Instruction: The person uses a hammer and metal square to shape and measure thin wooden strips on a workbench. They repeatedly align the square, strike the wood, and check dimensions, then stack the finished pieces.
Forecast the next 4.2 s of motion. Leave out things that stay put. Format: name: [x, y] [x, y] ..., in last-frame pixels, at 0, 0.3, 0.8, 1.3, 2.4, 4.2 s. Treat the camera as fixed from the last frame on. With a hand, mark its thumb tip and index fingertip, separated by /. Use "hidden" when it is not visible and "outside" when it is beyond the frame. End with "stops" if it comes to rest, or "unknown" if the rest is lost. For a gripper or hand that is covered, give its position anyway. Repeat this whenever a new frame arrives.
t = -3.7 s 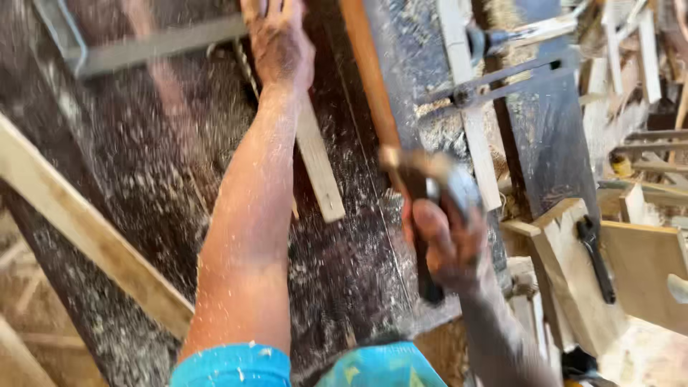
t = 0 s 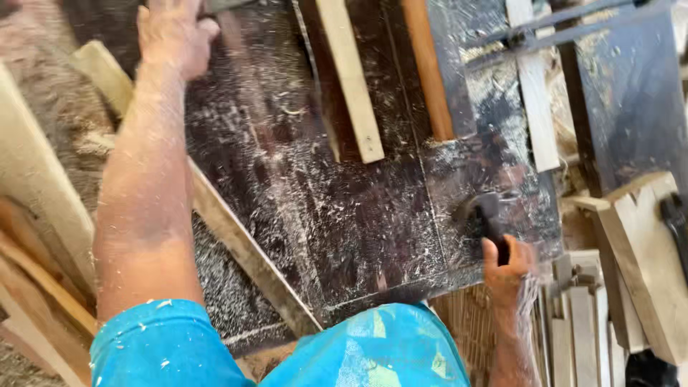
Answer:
claw hammer: [491, 224] [518, 237] stops
metal try square: [220, 4] [201, 65] [432, 235] [479, 237] stops
thin slotted wooden strip: [210, 204] [210, 204] [210, 204] [210, 229] [258, 275] [240, 224]
left hand: [205, 13]/outside [184, 101]/[161, 100] [427, 264]/[405, 240] [248, 238]/[216, 230] [240, 245]/[232, 239] [270, 232]/[234, 228]
right hand: [486, 241]/[505, 232] [419, 270]/[423, 255] [461, 276]/[472, 266] [509, 304]/[522, 295] [576, 183]/[566, 187] [467, 267]/[463, 263]

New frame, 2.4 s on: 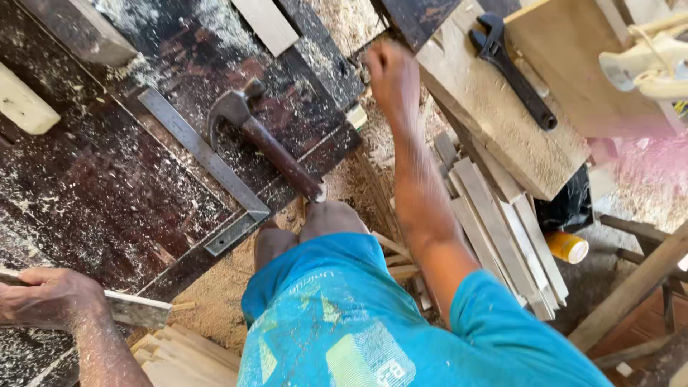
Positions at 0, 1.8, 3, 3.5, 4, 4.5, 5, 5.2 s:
thin slotted wooden strip: [65, 298] outside [73, 277] [117, 288] [126, 240] [89, 214] [38, 184] [20, 168]
left hand: [7, 278]/outside [10, 253]/outside [74, 261]/[65, 239] [112, 253]/[74, 236] [143, 196]/[71, 176] [123, 184]/[67, 155] [70, 137]/[7, 105] [48, 117]/outside
right hand: [368, 46]/[367, 55] [226, 202]/[229, 198] [283, 328]/[283, 310] [296, 326]/[291, 328] [265, 329]/[279, 294] [243, 324]/[241, 300] [207, 295]/[199, 275] [193, 285]/[184, 264]

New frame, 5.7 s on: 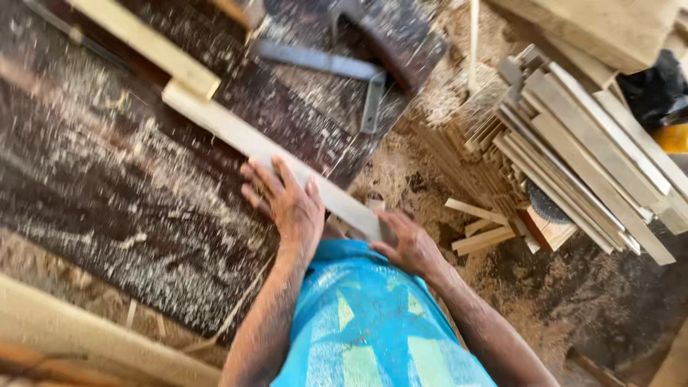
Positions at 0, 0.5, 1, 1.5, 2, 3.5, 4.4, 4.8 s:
metal try square: [333, 65] [346, 70] [270, 101] [320, 227] [313, 227] [289, 225] [280, 241] [276, 241]
thin slotted wooden strip: [279, 161] [410, 226] [414, 230] [405, 228] [400, 233] [385, 219] [390, 241] [390, 243]
left hand: [309, 169]/[271, 148] [325, 50]/[317, 69] [277, 98]/[276, 95] [341, 192]/[329, 180] [344, 191]/[321, 194] [340, 193]/[311, 193] [340, 208]/[311, 197] [340, 208]/[312, 192]
right hand: [377, 250]/[383, 213] [476, 298]/[487, 272] [482, 300]/[488, 267] [497, 322]/[503, 279] [494, 331]/[498, 286] [361, 180]/[362, 178] [356, 187]/[362, 189] [357, 194]/[360, 187]

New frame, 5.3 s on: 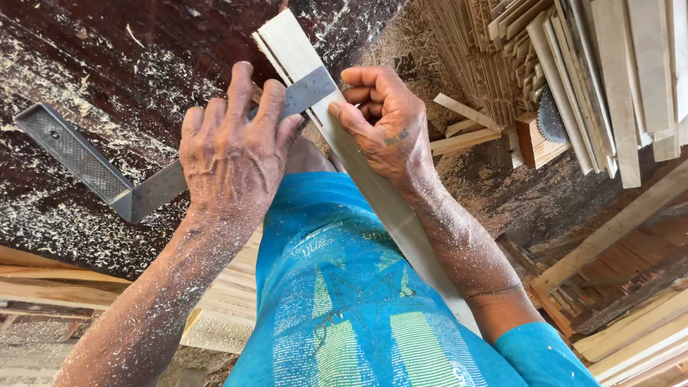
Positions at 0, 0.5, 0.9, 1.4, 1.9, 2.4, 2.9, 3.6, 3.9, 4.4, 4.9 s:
metal try square: [183, 174] [179, 175] [195, 181] [199, 173] [200, 175] [202, 176] [201, 176] [204, 176] [203, 176] [203, 176] [191, 187]
left hand: [297, 121]/[271, 84] [298, 122]/[273, 88] [298, 123]/[273, 95] [299, 121]/[274, 86] [300, 116]/[277, 87] [296, 120]/[280, 90] [299, 117]/[279, 91] [299, 117]/[279, 89] [301, 117]/[279, 89] [301, 117]/[279, 89] [270, 114]/[239, 89]

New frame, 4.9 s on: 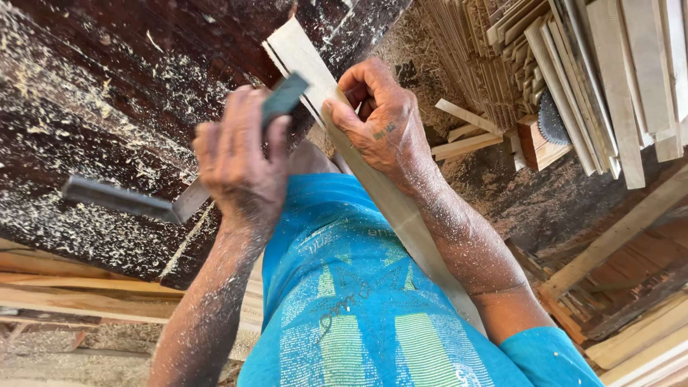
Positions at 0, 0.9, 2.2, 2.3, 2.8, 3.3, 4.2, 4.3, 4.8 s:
metal try square: [204, 185] [115, 212] [107, 218] stops
thin slotted wooden strip: [378, 185] [235, 74] [154, 76] stops
left hand: [278, 116]/[249, 93] [120, 174]/[82, 174] outside outside outside outside outside outside outside
right hand: [330, 103]/[345, 93] [113, 110]/[87, 66] outside outside outside outside outside unknown

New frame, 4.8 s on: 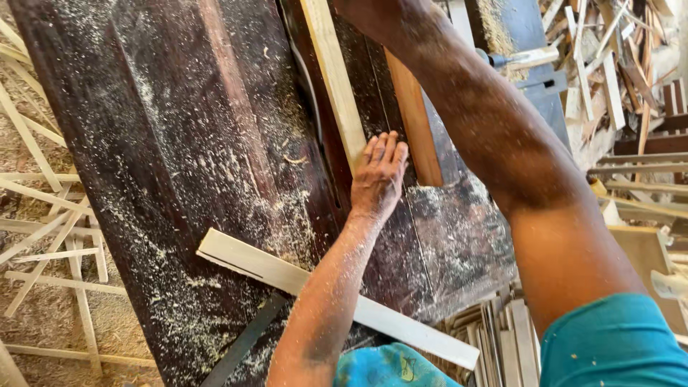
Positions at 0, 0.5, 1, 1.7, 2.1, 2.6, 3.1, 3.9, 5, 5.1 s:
claw hammer: [456, 128] [460, 114] [464, 100] [476, 269] stops
thin slotted wooden strip: [335, 299] [335, 299] [335, 299] [339, 284] [373, 329] [367, 271] [347, 214] [332, 152] [410, 341] [377, 322]
left hand: [406, 159]/[401, 141] [398, 156]/[397, 138] [395, 166]/[387, 154] [401, 331]/[407, 303] [387, 379]/[411, 375] [387, 291]/[358, 259] [367, 237]/[342, 203] [364, 209]/[346, 172] [445, 347]/[427, 327] [387, 299]/[367, 285]
right hand: [351, 11]/outside [360, 26]/outside [465, 133]/[470, 92] [491, 366]/[497, 356] outside outside/[410, 372] [375, 338]/[390, 322] [356, 279]/[366, 268] outside outside

